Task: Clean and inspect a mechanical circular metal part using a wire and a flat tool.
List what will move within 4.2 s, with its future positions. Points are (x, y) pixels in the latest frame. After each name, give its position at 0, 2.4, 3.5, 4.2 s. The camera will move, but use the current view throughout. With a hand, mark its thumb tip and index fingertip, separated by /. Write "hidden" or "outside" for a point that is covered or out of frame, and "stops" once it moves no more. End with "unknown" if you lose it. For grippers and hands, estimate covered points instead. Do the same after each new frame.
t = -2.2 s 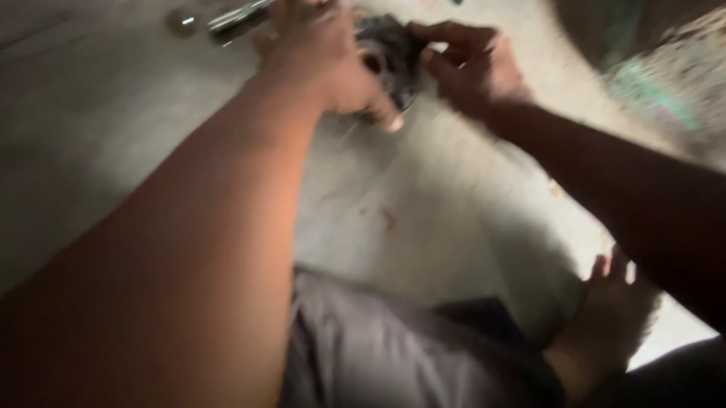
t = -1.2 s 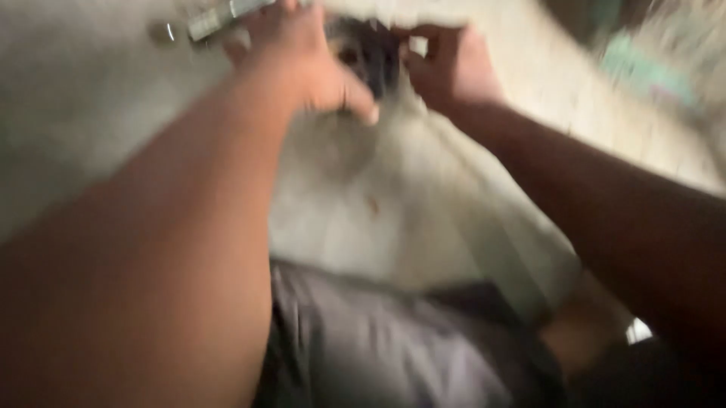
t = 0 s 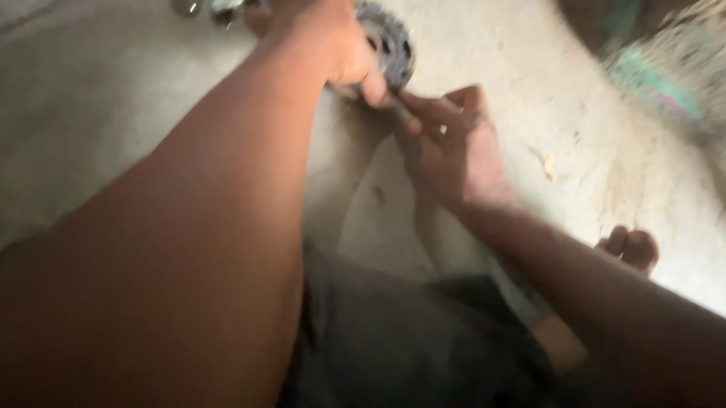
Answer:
round rusty metal plate: (378, 45) (410, 66) (414, 29) (394, 29)
hacksaw blade: (403, 111) (435, 57) (514, 182) (417, 49)
left hand: (381, 102)/(341, 53) outside outside/(353, 5) outside/(356, 3)
right hand: (412, 132)/(410, 98) (445, 58)/(435, 50) (459, 41)/(455, 43) (429, 58)/(433, 75)

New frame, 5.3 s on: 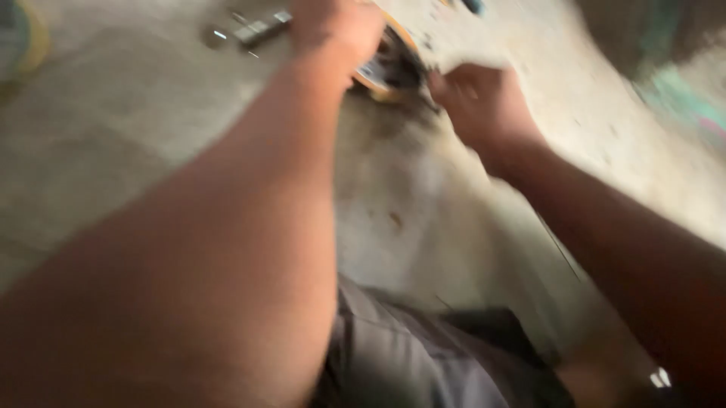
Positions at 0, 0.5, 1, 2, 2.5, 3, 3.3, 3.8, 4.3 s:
round rusty metal plate: (388, 59) (361, 73) (399, 85) (359, 90) (390, 90) (395, 80) (391, 63) (393, 62) (366, 61)
hacksaw blade: (415, 63) (393, 70) (422, 106) (391, 94) (476, 203) (478, 217) (414, 89) (493, 180) (483, 198)
left hand: (371, 15)/(355, 23) (380, 39)/(367, 36) (382, 37)/(375, 32) (384, 51)/(375, 48) (393, 49)/(382, 49) (375, 29)/(350, 2) (374, 10)/(360, 9) (378, 40)/(357, 27) (366, 27)/(360, 24)
right hand: (431, 81)/(437, 94) (413, 81)/(422, 102) (428, 111)/(434, 124) (410, 112)/(410, 115) (420, 104)/(413, 109) (423, 106)/(412, 107) (427, 97)/(425, 99) (422, 76)/(425, 92) (410, 68)/(410, 89)

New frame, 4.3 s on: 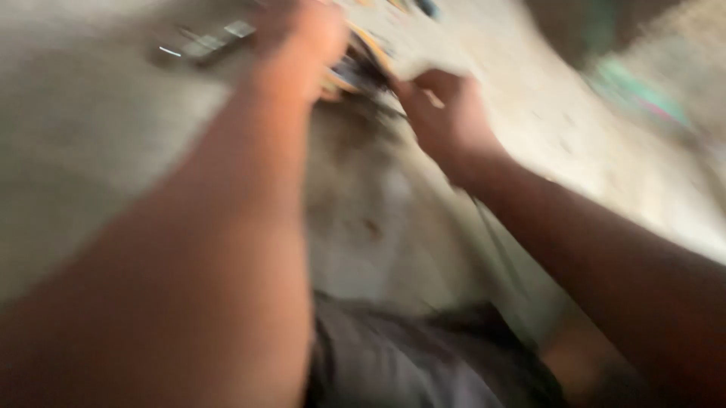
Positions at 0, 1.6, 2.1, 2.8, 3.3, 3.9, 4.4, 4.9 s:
round rusty metal plate: (354, 62) (359, 29) (351, 61) (343, 192) (445, 207) (372, 160) (362, 93) (346, 81)
hacksaw blade: (474, 202) (409, 61) (406, 97) outside (642, 174) (587, 217) (400, 41) (475, 80)
left hand: (354, 27)/(347, 24) (344, 39)/(341, 27) (348, 26)/(337, 29) (347, 239)/(291, 182) (450, 236)/(373, 193) (388, 245)/(349, 259) (330, 81)/(287, 76) (308, 61)/(275, 41)
right hand: (399, 69)/(399, 91) (436, 105)/(433, 115) (421, 118)/(419, 105) outside (693, 183)/(662, 161) (540, 99)/(527, 86) (417, 47)/(429, 53) (401, 77)/(422, 86)

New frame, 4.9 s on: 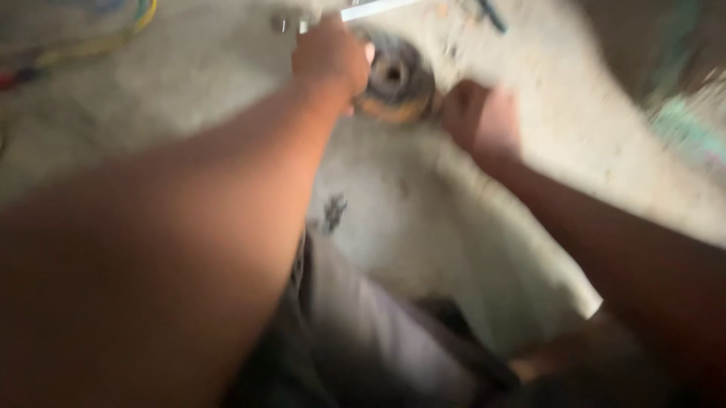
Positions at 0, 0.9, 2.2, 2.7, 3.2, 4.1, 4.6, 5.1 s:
round rusty metal plate: (392, 77) outside hidden hidden hidden (405, 118) (399, 101) (368, 111)
hacksaw blade: (478, 78) (710, 221) hidden hidden hidden outside (485, 351) (452, 346)
left hand: (368, 56)/(347, 41) outside unknown
right hand: (434, 79)/(450, 89) outside unknown

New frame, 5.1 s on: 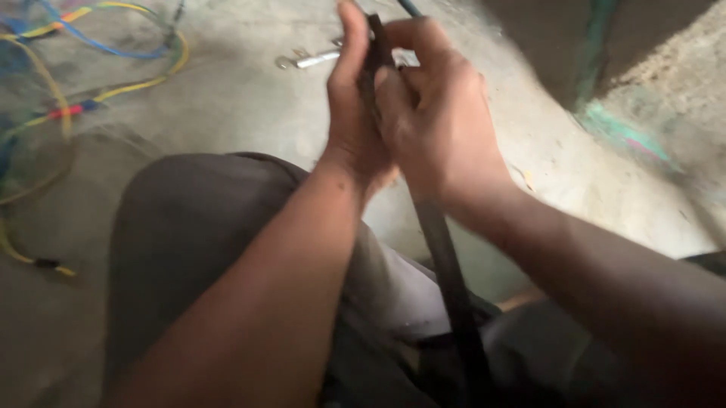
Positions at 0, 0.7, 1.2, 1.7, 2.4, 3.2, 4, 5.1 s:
round rusty metal plate: (370, 79) (380, 81) (363, 71) (396, 59) (365, 46) (336, 55) (348, 63) (323, 45)
hacksaw blade: (431, 221) (472, 221) (438, 238) (522, 210) (547, 181) (383, 95) (475, 245) (473, 239)
left hand: (337, 4)/(413, 34) (323, 32)/(403, 36) (342, 24)/(396, 37) outside/(423, 33) outside (259, 1)/outside (276, 3)/(323, 15) (249, 12)/outside
right hand: (402, 62)/(403, 31) (407, 84)/(395, 52) (399, 89)/(394, 55) (510, 76)/(497, 60) (445, 77)/(438, 39) (406, 93)/(398, 69) (398, 110)/(399, 86) (409, 111)/(402, 74)

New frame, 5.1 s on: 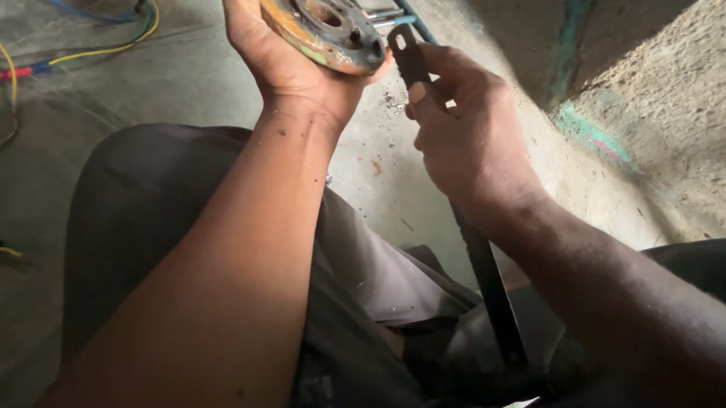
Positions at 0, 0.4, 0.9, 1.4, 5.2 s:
round rusty metal plate: (324, 23) (334, 28) (315, 36) (316, 32) hidden
hacksaw blade: (467, 224) (523, 285) hidden hidden (493, 269)
left hand: outside outside outside outside (220, 67)/(302, 62)
right hand: (412, 95)/(405, 58) (404, 81)/(396, 79) (376, 65)/(378, 87) (379, 64)/(382, 86) (395, 110)/(398, 85)

